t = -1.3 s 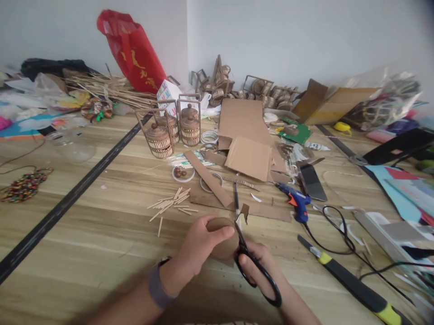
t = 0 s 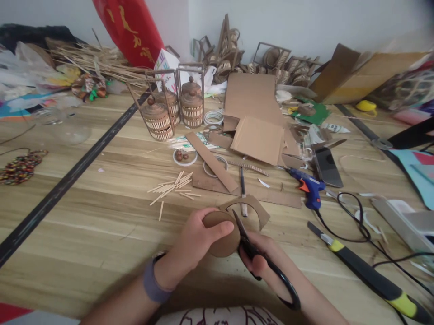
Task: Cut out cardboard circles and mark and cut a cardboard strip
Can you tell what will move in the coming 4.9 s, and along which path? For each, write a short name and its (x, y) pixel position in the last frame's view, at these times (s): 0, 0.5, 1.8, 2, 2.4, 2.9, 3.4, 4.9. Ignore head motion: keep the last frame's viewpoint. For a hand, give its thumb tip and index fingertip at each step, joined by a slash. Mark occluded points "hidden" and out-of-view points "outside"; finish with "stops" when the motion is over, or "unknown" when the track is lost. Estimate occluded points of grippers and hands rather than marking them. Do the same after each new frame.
left hand: (232, 224)/(223, 215) (236, 229)/(232, 223) (237, 231)/(231, 224) (236, 232)/(231, 224) (236, 231)/(232, 230) (235, 231)/(231, 231) (236, 233)/(231, 234) (234, 228)/(227, 224)
right hand: (259, 262)/(250, 266) (258, 264)/(251, 268) (257, 259)/(255, 271) (256, 258)/(254, 271) (255, 260)/(255, 271) (254, 259)/(240, 267) (251, 261)/(238, 268) (253, 261)/(236, 262)

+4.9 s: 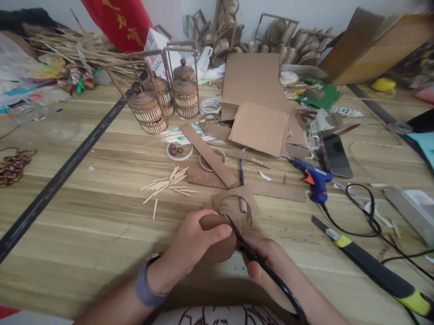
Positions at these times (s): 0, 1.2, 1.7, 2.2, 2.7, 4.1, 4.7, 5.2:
black scissors: (245, 247) (248, 253) (248, 254) (247, 256) (247, 258) (268, 232) (260, 233) (259, 239)
cardboard circle: (218, 238) (216, 240) (217, 244) (215, 245) (215, 247) (237, 235) (229, 231) (231, 250)
left hand: (231, 227)/(224, 222) (232, 232)/(225, 232) (234, 236)/(226, 237) (232, 239)/(223, 224) (233, 246)/(227, 236) (238, 238)/(232, 216) (236, 232)/(218, 215) (248, 254)/(234, 240)
right hand: (250, 268)/(233, 262) (246, 271)/(234, 266) (247, 272)/(236, 271) (243, 271)/(241, 276) (251, 291)/(233, 271) (252, 230)/(246, 233) (245, 232)/(242, 233) (242, 240)/(243, 245)

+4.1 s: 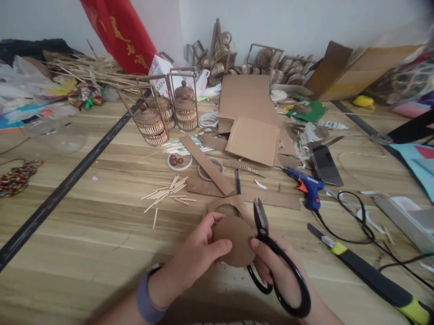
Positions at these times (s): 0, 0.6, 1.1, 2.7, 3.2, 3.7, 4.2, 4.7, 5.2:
black scissors: (264, 237) (257, 240) (256, 245) (249, 248) (288, 255) (342, 265) (281, 224) (285, 223) (275, 219)
cardboard circle: (235, 241) (227, 238) (229, 256) (166, 229) (163, 232) stops
cardboard offcut with round cutout: (241, 203) (241, 203) (241, 203) (238, 202) (269, 223) (309, 249) (360, 283) stops
cardboard piece with drawn circle: hidden hidden (217, 235) (217, 235) (217, 235) (218, 238) (240, 241) (250, 241) (247, 255)
left hand: (235, 243)/(230, 223) (233, 237)/(217, 222) (245, 259)/(232, 246) (187, 227)/(189, 212) (217, 254)/(221, 216) (216, 238)/(218, 230) (238, 249)/(234, 227) (247, 241)/(245, 230) (247, 258)/(245, 245)
right hand: (247, 235)/(243, 240) (242, 239)/(240, 241) (239, 246)/(241, 252) (234, 234)/(232, 220) unknown

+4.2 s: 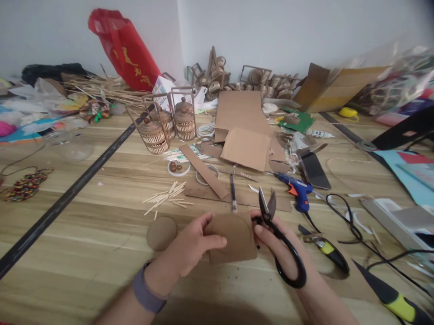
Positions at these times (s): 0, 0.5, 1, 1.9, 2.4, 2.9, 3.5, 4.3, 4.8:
black scissors: (269, 222) (273, 222) (263, 217) (242, 247) (242, 247) (244, 251) (245, 252) (247, 253) (258, 243)
cardboard piece with drawn circle: (231, 237) (241, 237) (238, 251) (212, 226) (211, 227) (213, 229) (215, 234) (217, 235) (207, 225)
left hand: (228, 243)/(226, 226) (235, 233)/(237, 228) (237, 253)/(237, 244) (218, 218)/(213, 218) (220, 218)/(216, 204) (223, 218)/(216, 207) (226, 225)/(221, 212) (222, 219)/(219, 208) (208, 208)/(206, 202)
right hand: (248, 226)/(244, 217) (255, 229)/(251, 218) (253, 225)/(243, 219) (244, 269)/(231, 259) (244, 268)/(239, 270) (247, 276)/(246, 274) (247, 270)/(244, 277) (240, 265)/(251, 279) (245, 252)/(238, 240)

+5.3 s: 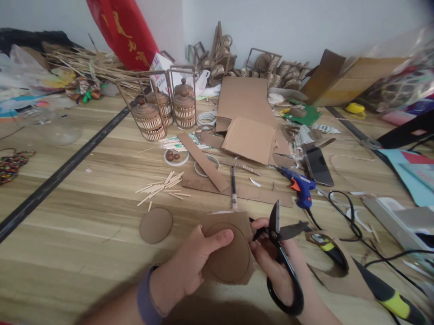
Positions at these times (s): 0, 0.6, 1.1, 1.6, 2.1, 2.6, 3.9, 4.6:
black scissors: (275, 237) (260, 245) (254, 252) (252, 251) stops
cardboard piece with drawn circle: (227, 249) (210, 226) (216, 232) (222, 241) (223, 243) stops
left hand: (239, 232)/(238, 223) (218, 209)/(212, 199) (223, 215)/(218, 208) (232, 227)/(226, 219) (232, 228)/(229, 221) (230, 229)/(223, 219) (230, 229)/(224, 218) (230, 229)/(223, 221)
right hand: (248, 240)/(250, 232) (254, 255)/(241, 249) (248, 263)/(241, 266) (266, 271)/(247, 270) (267, 281)/(244, 273) (266, 282)/(253, 275) (263, 277)/(258, 274) (260, 272)/(256, 274)

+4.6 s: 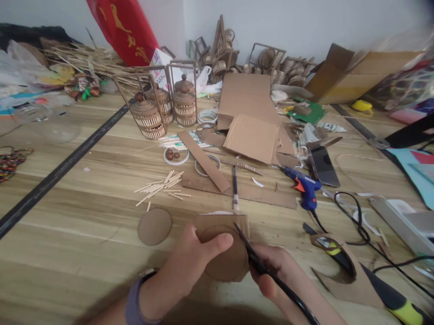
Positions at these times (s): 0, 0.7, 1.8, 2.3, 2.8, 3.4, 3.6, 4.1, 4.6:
right hand: (265, 283)/(259, 281) (262, 287)/(262, 281) (261, 284)/(255, 282) (258, 282)/(255, 281) (252, 271)/(251, 279) (264, 283)/(253, 286) (275, 294)/(256, 285) (277, 293)/(266, 289) (274, 286)/(263, 291)

